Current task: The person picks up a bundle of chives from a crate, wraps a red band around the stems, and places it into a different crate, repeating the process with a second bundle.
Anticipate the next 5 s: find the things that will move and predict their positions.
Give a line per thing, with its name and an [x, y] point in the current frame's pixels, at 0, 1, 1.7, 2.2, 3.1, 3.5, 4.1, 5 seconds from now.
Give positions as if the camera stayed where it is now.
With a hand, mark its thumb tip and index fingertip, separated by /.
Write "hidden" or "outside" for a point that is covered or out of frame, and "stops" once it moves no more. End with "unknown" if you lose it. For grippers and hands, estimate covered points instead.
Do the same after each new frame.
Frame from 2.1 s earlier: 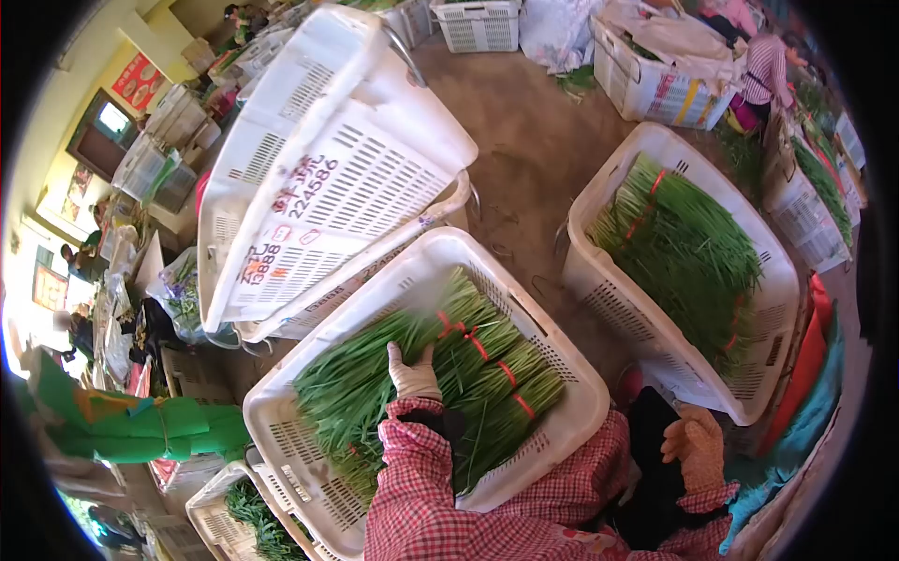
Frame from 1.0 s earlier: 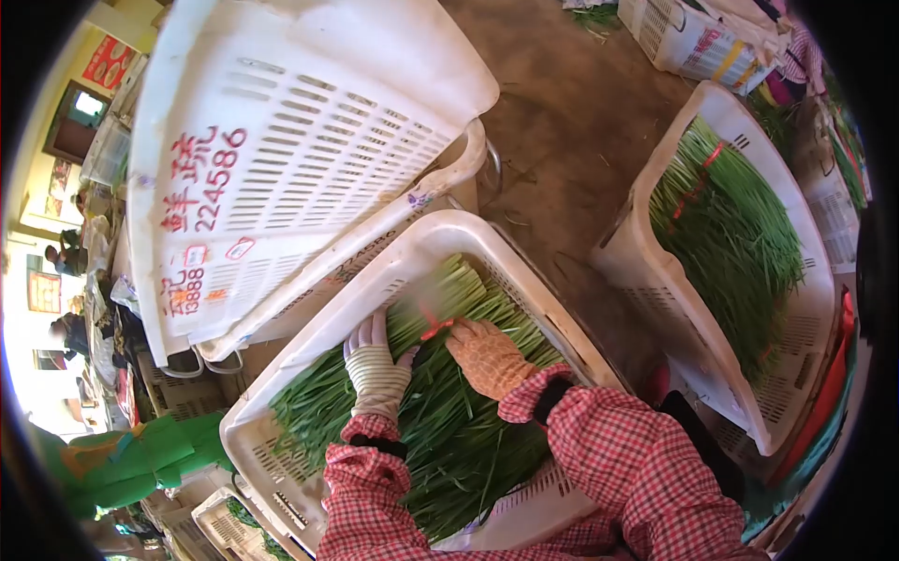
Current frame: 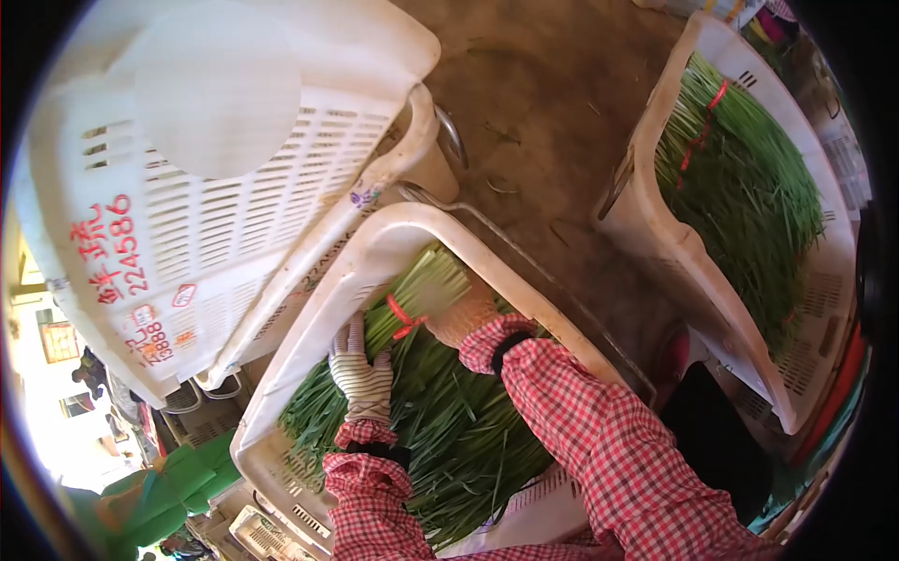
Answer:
chive bundle with red band: [766, 147] [766, 147] [766, 147] [766, 147] [853, 245] hidden hidden hidden
left hand: [386, 346]/[357, 314] [390, 379]/[353, 348] [392, 399]/[349, 370] [671, 451]/[684, 413] [689, 450]/[694, 419] unknown
right hand: [416, 306]/[419, 275] [504, 502]/[491, 477] [737, 520]/[729, 490] [796, 171]/[800, 149] unknown

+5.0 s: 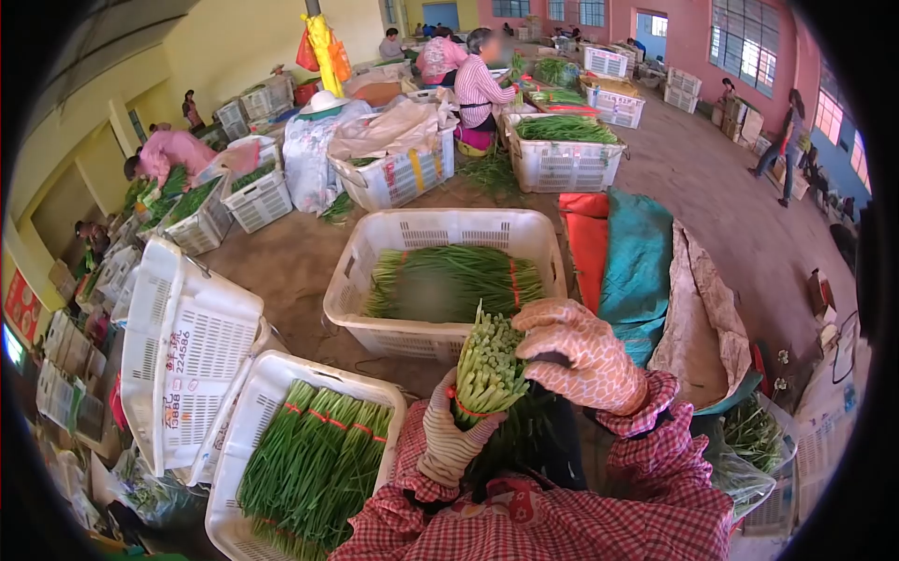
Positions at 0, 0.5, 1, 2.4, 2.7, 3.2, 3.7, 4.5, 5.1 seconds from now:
chive bundle with red band: [503, 407] [508, 408] [512, 415] [467, 366] [445, 335] [493, 348] [461, 306] [491, 322] [501, 324]
left hand: [505, 415]/[464, 371] [519, 429]/[477, 384] [518, 429]/[480, 385] [438, 344]/[425, 319] [404, 355]/[409, 317] [497, 411]/[513, 386] [472, 371]/[474, 339] [471, 368]/[475, 351] [480, 359]/[480, 347]
right hand: [531, 369]/[527, 347] [552, 379]/[550, 368] [734, 396]/[717, 381] [499, 411]/[522, 330] [504, 347]/[500, 292] [532, 349]/[495, 306] [520, 381]/[535, 313] [515, 360]/[512, 340] [524, 358]/[545, 321]

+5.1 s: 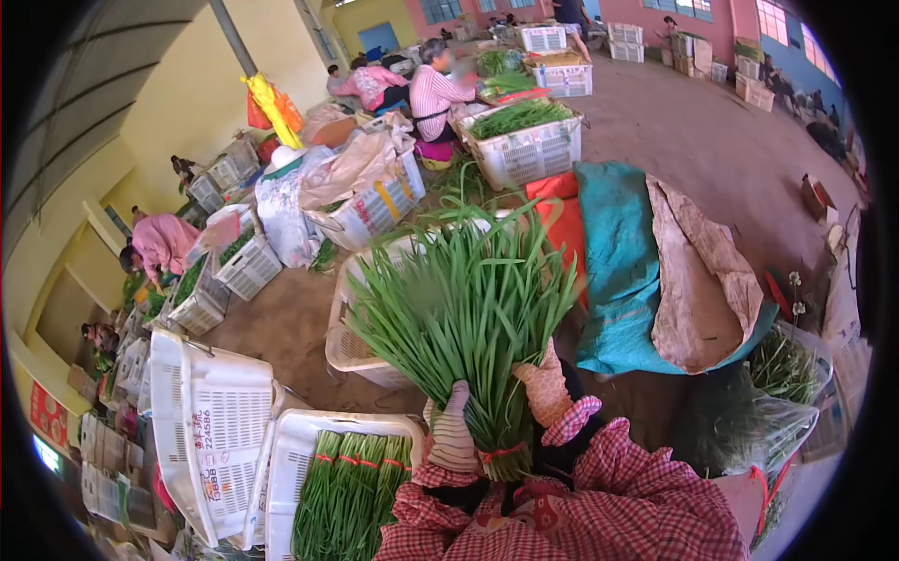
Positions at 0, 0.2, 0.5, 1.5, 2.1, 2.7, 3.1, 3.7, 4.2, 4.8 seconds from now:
chive bundle with red band: [478, 341] [485, 343] [492, 340] [507, 329] [519, 328] [511, 328] [512, 330] [501, 333] [505, 332] [508, 337]
left hand: [463, 381]/[463, 368] [462, 383]/[469, 373] [469, 373]/[468, 361] [476, 374]/[472, 356] [489, 377]/[485, 364] [488, 377]/[479, 358] [492, 384]/[481, 362] [473, 385]/[469, 372] [480, 392]/[476, 378] [494, 388]/[482, 367]
right hand: [511, 367]/[524, 324] [522, 369]/[537, 331] [589, 363]/[611, 329] [607, 336]/[607, 313] [621, 356]/[615, 321] [693, 391]/[667, 414] [612, 370]/[601, 370] [587, 344]/[584, 332] [588, 362]/[584, 346] [582, 372]/[578, 360]

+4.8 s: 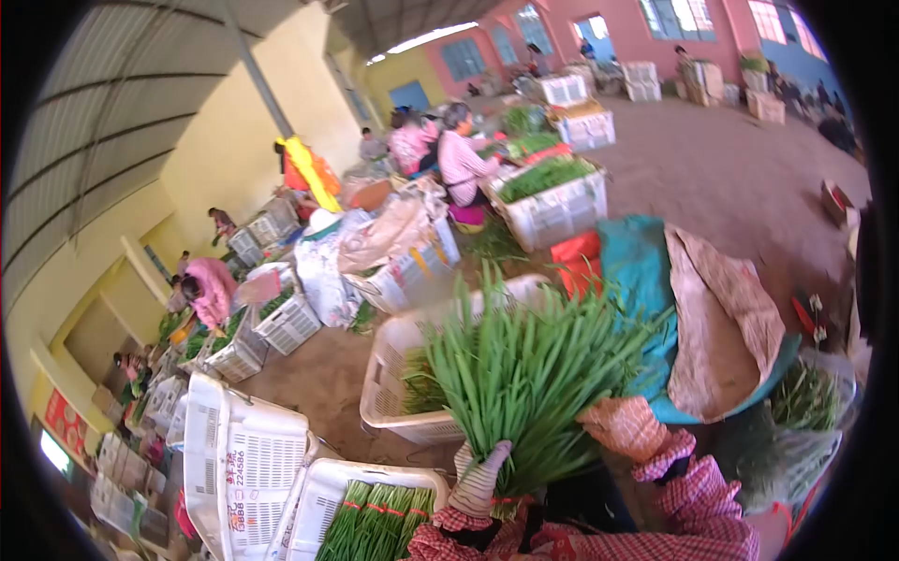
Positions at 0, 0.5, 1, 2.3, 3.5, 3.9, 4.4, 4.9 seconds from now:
chive bundle with red band: [520, 400] [517, 401] [505, 407] [509, 392] [476, 364] [557, 371] [547, 378] [532, 397]
left hand: [505, 444]/[497, 426] [505, 446]/[499, 428] [485, 447]/[480, 433] [470, 444]/[466, 423] [475, 418]/[464, 409] [574, 471]/[572, 431] [502, 454]/[494, 423] [491, 426]/[500, 409]
right hand: [590, 429]/[585, 419] [583, 435]/[584, 425] [629, 381]/[622, 377] [584, 418]/[583, 397] [523, 488]/[546, 437] [533, 449]/[539, 418] [544, 459]/[534, 429] [546, 486]/[539, 457]

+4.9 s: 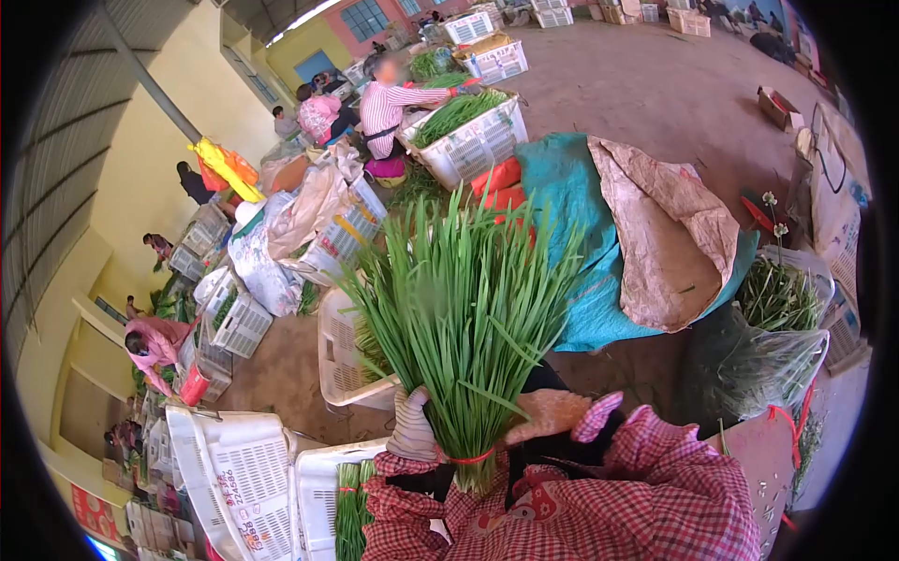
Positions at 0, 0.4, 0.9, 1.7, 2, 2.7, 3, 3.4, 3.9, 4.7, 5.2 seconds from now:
chive bundle with red band: [466, 344] [461, 344] [464, 347] [460, 350] [460, 349] [462, 346] [460, 349] [457, 345] [456, 349] [452, 346] [437, 353]
left hand: [430, 384]/[438, 363] [433, 395]/[436, 369] [435, 399]/[429, 372] [419, 406]/[423, 379] [420, 405]/[424, 378] [423, 404]/[424, 376] [426, 406]/[427, 379] [428, 409]/[428, 380] [423, 413]/[423, 384] [417, 408]/[419, 383] [415, 407]/[416, 384]
right hand: [506, 435]/[494, 404] [564, 361]/[552, 354] [523, 359]/[532, 347] [668, 343]/[642, 345] [551, 345]/[547, 331] [532, 344]/[534, 328] [525, 344]/[530, 334] [527, 336]/[531, 342] [527, 336]/[524, 329] [532, 338]/[537, 349] [557, 357]/[548, 364]

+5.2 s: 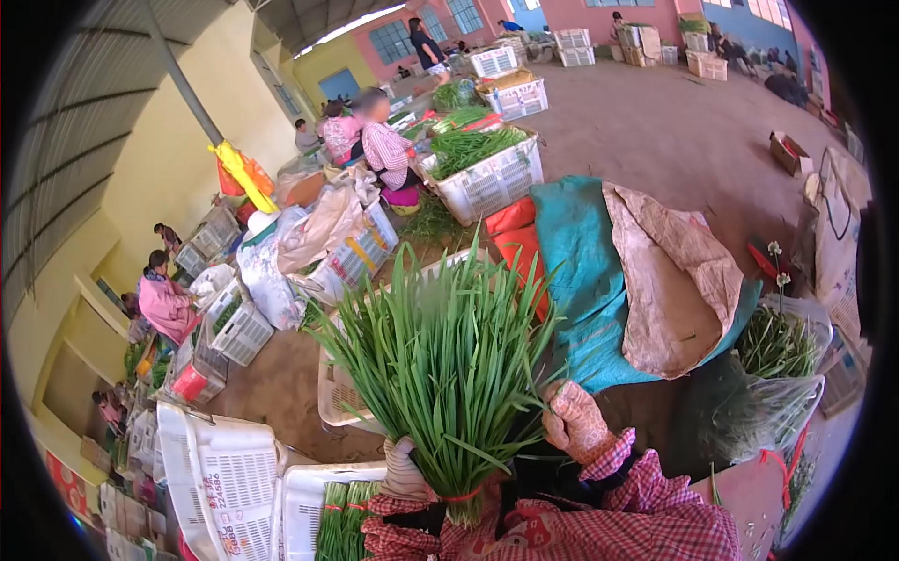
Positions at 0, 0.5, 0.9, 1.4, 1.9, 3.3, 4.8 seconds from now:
chive bundle with red band: [442, 386] [442, 389] [449, 392] [450, 392] [450, 395] [452, 405] outside
left hand: [416, 436]/[419, 413] [418, 442]/[416, 416] [423, 445]/[422, 420] [424, 443]/[425, 417] [424, 439]/[425, 414] [441, 449]/[435, 425] outside
right hand: [559, 398]/[551, 404] [544, 384]/[535, 370] [523, 358]/[511, 353] [523, 374]/[513, 363] [535, 390]/[532, 386] [465, 335]/[419, 316] [409, 421]/[407, 418]

